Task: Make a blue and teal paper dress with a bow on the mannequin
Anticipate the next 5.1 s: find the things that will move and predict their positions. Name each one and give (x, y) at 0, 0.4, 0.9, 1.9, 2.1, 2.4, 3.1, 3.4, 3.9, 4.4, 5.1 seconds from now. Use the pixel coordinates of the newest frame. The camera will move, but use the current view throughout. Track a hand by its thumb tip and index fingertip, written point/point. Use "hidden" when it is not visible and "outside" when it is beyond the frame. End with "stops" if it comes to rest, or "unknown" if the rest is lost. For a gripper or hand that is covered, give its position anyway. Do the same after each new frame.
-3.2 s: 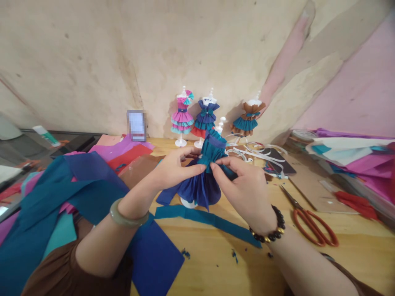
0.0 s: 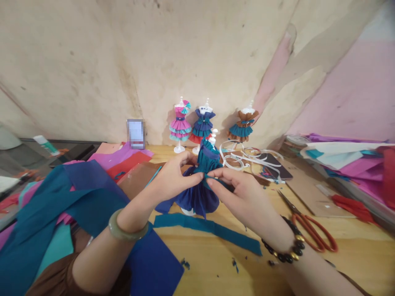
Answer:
right hand: (209, 179)/(204, 181) (212, 176)/(210, 179) (211, 176)/(210, 179) (212, 179)/(208, 177) (213, 176)/(208, 175) (213, 175)/(211, 176) (212, 175)/(220, 175) (211, 178)/(216, 176) (212, 177)/(217, 174) (214, 180)/(215, 181) (213, 179)/(208, 178)

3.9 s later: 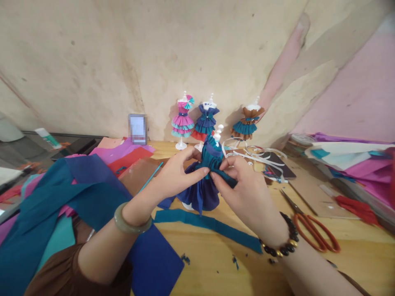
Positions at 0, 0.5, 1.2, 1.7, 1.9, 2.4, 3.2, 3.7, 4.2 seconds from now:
right hand: (215, 174)/(220, 170) (217, 177)/(217, 178) (216, 176)/(211, 175) stops

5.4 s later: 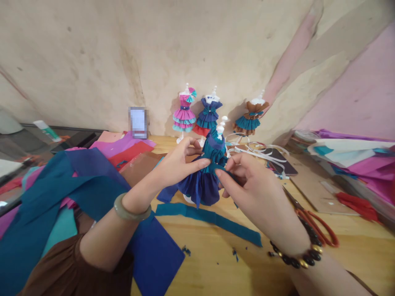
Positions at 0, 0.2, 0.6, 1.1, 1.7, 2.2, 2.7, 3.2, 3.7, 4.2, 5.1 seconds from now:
short pleated teal paper strip: (223, 170) (223, 170) (223, 172) (223, 173) (224, 174) (227, 178) stops
left hand: (210, 162)/(199, 150) (211, 163)/(201, 151) (209, 166)/(196, 141) (207, 163)/(199, 143) (213, 166)/(206, 148) (212, 166)/(207, 149) (211, 166)/(207, 149) (211, 165)/(209, 152) (211, 166)/(207, 150) stops
right hand: (218, 171)/(225, 173) (219, 172)/(224, 172) (218, 177)/(223, 176) (222, 175)/(225, 174) (223, 173)/(231, 174) (219, 177)/(213, 180) (219, 174)/(214, 177) (220, 171)/(216, 170) stops

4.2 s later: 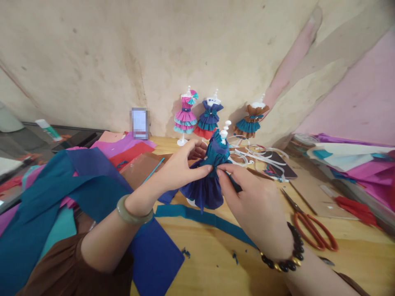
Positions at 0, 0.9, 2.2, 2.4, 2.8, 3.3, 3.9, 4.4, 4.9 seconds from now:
short pleated teal paper strip: (231, 179) (230, 180) (228, 180) (227, 180) (227, 180) (228, 176) (219, 179) (220, 177) (225, 177)
left hand: (213, 167)/(209, 152) (211, 170)/(210, 150) (217, 168)/(213, 148) (219, 168)/(214, 146) (212, 169)/(212, 141) (212, 165)/(201, 133) (208, 163)/(200, 132) (209, 164)/(204, 134) (210, 167)/(207, 137)
right hand: (221, 172)/(218, 170) (223, 174)/(216, 171) (222, 172)/(219, 169) (222, 172)/(218, 169) (222, 173)/(220, 174) (219, 177)/(224, 173) (213, 179)/(210, 177) (216, 176)/(210, 171) (221, 172)/(218, 171)

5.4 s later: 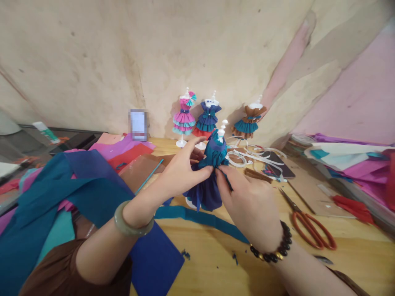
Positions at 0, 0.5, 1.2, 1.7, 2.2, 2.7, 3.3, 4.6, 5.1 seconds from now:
mini mannequin in blue and teal paper dress: (212, 169) (213, 169) (209, 168) (211, 169) (212, 170) (210, 169) (212, 169) (205, 166) (199, 162)
short pleated teal paper strip: (225, 178) (226, 178) (223, 181) (225, 180) (226, 179) (224, 179) (227, 179) (211, 178) (205, 172)
left hand: (211, 170)/(208, 139) (213, 169)/(210, 140) (209, 165)/(205, 138) (211, 169)/(207, 140) (211, 168)/(210, 141) (210, 167)/(209, 142) (211, 168)/(211, 142) (204, 164)/(200, 133) (199, 153)/(195, 133)
right hand: (221, 171)/(220, 175) (222, 170)/(221, 174) (219, 176)/(216, 178) (220, 172)/(218, 173) (221, 171)/(221, 172) (219, 173)/(217, 172) (221, 171)/(220, 174) (210, 182)/(208, 180) (207, 173)/(205, 173)

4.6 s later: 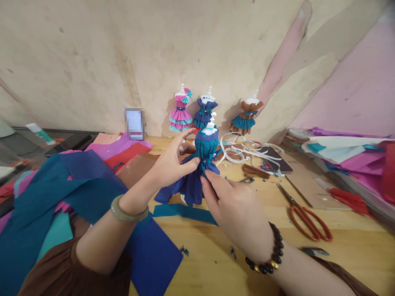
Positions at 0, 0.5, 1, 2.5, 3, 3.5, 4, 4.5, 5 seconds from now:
short pleated teal paper strip: (207, 175) (201, 169) (201, 170) (186, 170) (189, 172) (190, 179) (187, 177) (187, 174) (194, 177)
left hand: (200, 161)/(196, 130) (194, 151)/(191, 130) (196, 152)/(192, 131) (197, 151)/(195, 134) (198, 152)/(197, 134) (203, 159)/(202, 136) (205, 158)/(204, 138) (199, 154)/(199, 135) (204, 157)/(204, 138)
right hand: (206, 179)/(204, 177) (203, 170)/(201, 171) (202, 166)/(194, 159) (199, 171)/(194, 162) (203, 167)/(197, 155) (203, 170)/(195, 161) (194, 179)/(195, 176) (204, 175)/(197, 175) (213, 168)/(196, 162)

